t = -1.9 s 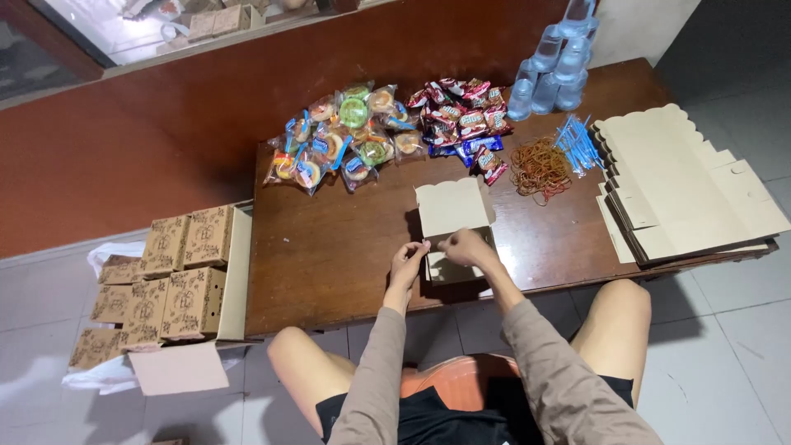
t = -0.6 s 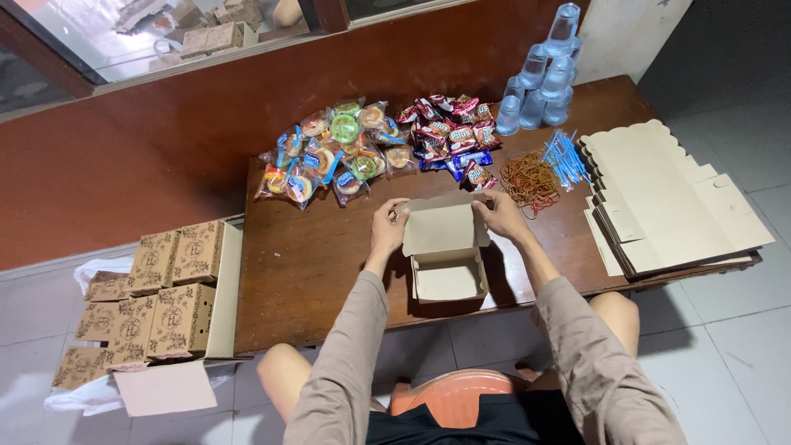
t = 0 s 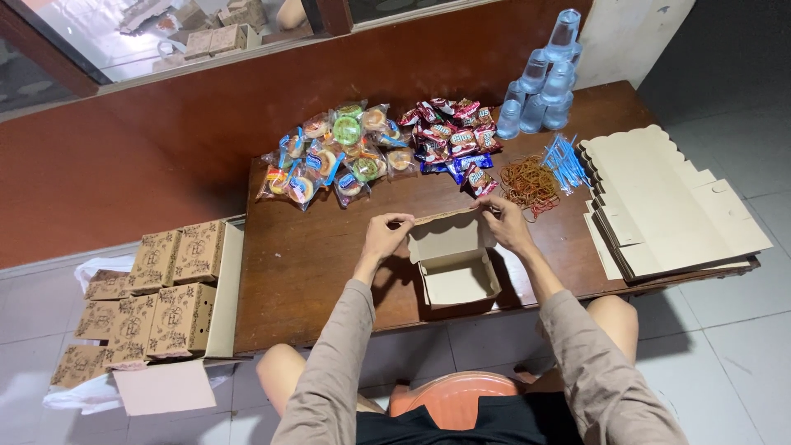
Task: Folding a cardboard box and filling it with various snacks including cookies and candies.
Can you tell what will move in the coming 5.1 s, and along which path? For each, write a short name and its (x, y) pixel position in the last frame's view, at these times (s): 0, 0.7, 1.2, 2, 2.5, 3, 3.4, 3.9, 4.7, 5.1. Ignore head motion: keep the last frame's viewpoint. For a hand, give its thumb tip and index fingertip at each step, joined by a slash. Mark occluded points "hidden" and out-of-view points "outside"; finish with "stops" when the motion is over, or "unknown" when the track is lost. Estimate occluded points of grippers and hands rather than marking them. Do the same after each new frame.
small brown cardboard box with scalloped lid: (452, 260) (447, 268) (448, 273) (441, 276) (439, 278) (441, 276) (436, 265) (445, 270) stops
left hand: (412, 224)/(416, 217) (418, 232)/(420, 218) (455, 230)/(460, 227) (413, 240)/(417, 238) (415, 241)/(420, 240) (395, 244)/(401, 241) (383, 241)/(380, 233) (449, 240)/(459, 226) (459, 228)/(469, 221) (462, 232)/(474, 214)
right hand: (484, 212)/(473, 201) (471, 227)/(473, 209) (466, 234)/(466, 222) (466, 232)/(463, 227) (430, 239)/(425, 240) (474, 234)/(467, 233) (476, 229)/(472, 224) (469, 234)/(465, 214) (463, 246)/(465, 233) (464, 242)/(465, 237)

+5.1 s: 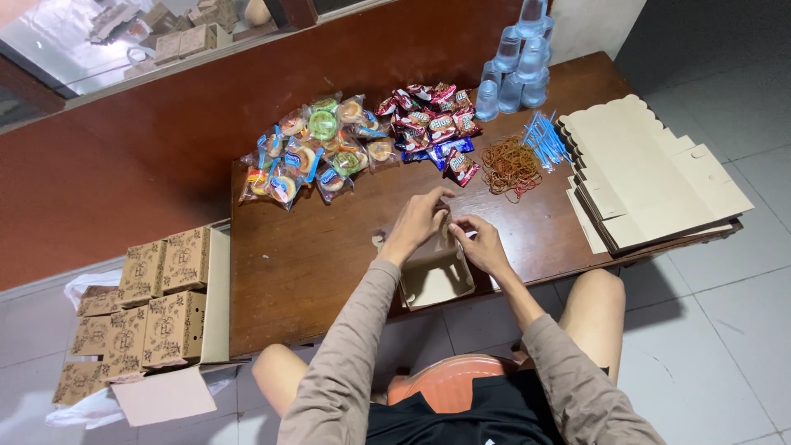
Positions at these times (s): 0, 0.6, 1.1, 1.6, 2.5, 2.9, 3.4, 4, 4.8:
left hand: (446, 216)/(456, 198) (446, 217)/(451, 199) (439, 222)/(447, 205) (435, 225)/(442, 208) (371, 224)/(378, 224) (378, 228)/(380, 219) (386, 222)/(388, 218) (389, 225)/(391, 219) (393, 258)/(395, 246)
right hand: (449, 226)/(450, 222) (449, 228)/(449, 229) (454, 244)/(454, 239) (449, 214)/(446, 208) (419, 220)/(411, 206) (429, 221)/(415, 207) (440, 228)/(418, 207) (400, 235)/(403, 225) (401, 233)/(405, 236)

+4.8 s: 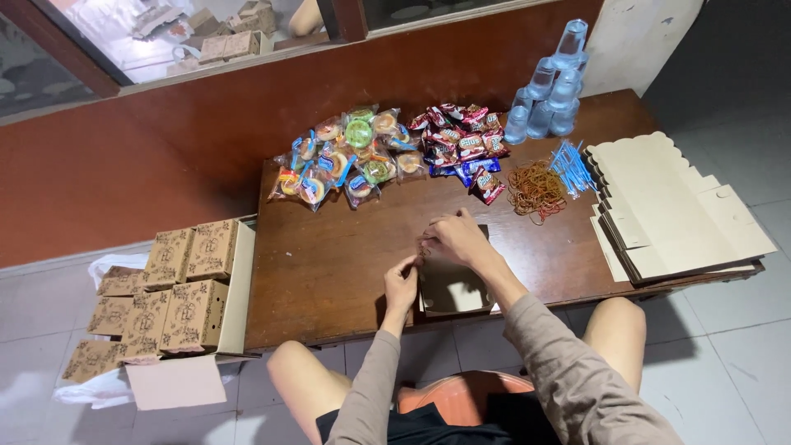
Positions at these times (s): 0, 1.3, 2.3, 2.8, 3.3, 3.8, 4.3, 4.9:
left hand: (416, 267)/(419, 256) (413, 241)/(420, 227) (432, 233)/(429, 232) (428, 241)/(418, 224) (432, 239)/(421, 227) (499, 246)/(483, 241) (501, 240)/(498, 238) (498, 239)/(493, 238)
right hand: (429, 243)/(433, 246) (493, 226)/(490, 209) (495, 226)/(492, 212) (499, 235)/(502, 212) (493, 233)/(491, 216) (507, 237)/(496, 221) (506, 233)/(501, 220) (501, 239)/(498, 226)

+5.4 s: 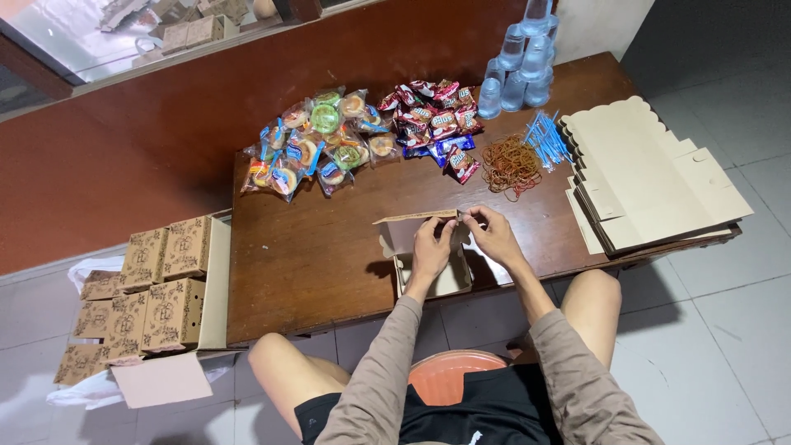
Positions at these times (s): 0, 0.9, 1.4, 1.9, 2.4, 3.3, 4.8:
left hand: (455, 221)/(453, 223) (458, 221)/(456, 223) (456, 224)/(455, 224) (458, 223)/(455, 221) (455, 222)/(454, 221) (432, 232)/(429, 232) (380, 242)/(384, 227)
right hand: (464, 215)/(462, 216) (462, 216)/(460, 218) (461, 216)/(459, 219) (460, 217)/(457, 218) (459, 218)/(456, 218) (461, 220)/(462, 221) (374, 232)/(390, 220)

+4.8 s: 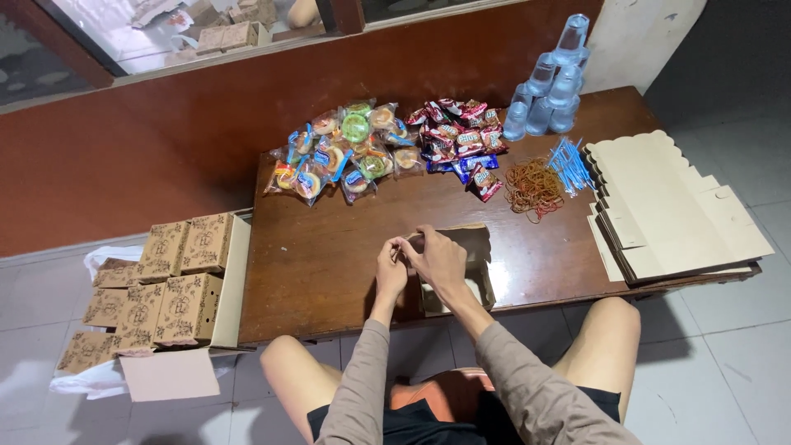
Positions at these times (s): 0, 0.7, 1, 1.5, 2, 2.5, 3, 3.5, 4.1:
right hand: (401, 242)/(417, 232) (420, 237)/(422, 238) (423, 239)/(421, 231) (417, 242)/(418, 240) (414, 237)/(417, 235) (417, 237)/(418, 240) (417, 241)/(417, 244) (418, 242)/(419, 249) (425, 240)/(423, 248)

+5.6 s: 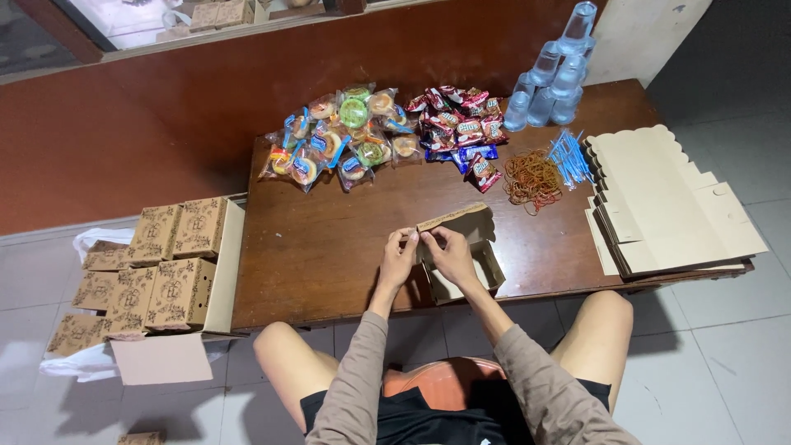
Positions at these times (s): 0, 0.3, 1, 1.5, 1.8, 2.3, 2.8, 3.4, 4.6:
left hand: (415, 236)/(417, 231) (415, 237)/(417, 233) (416, 238)/(417, 233) (414, 237)/(414, 232) (414, 238)/(416, 232) (419, 239)/(420, 229) (419, 238)/(421, 223) (432, 242)/(431, 225) (416, 239)/(418, 230)
right hand: (423, 235)/(422, 239) (423, 236)/(422, 239) (425, 235)/(425, 237) (426, 237)/(422, 235) (427, 237)/(423, 235) (426, 238)/(421, 235) (428, 236)/(425, 235) (426, 242)/(430, 241) (490, 228)/(489, 222)

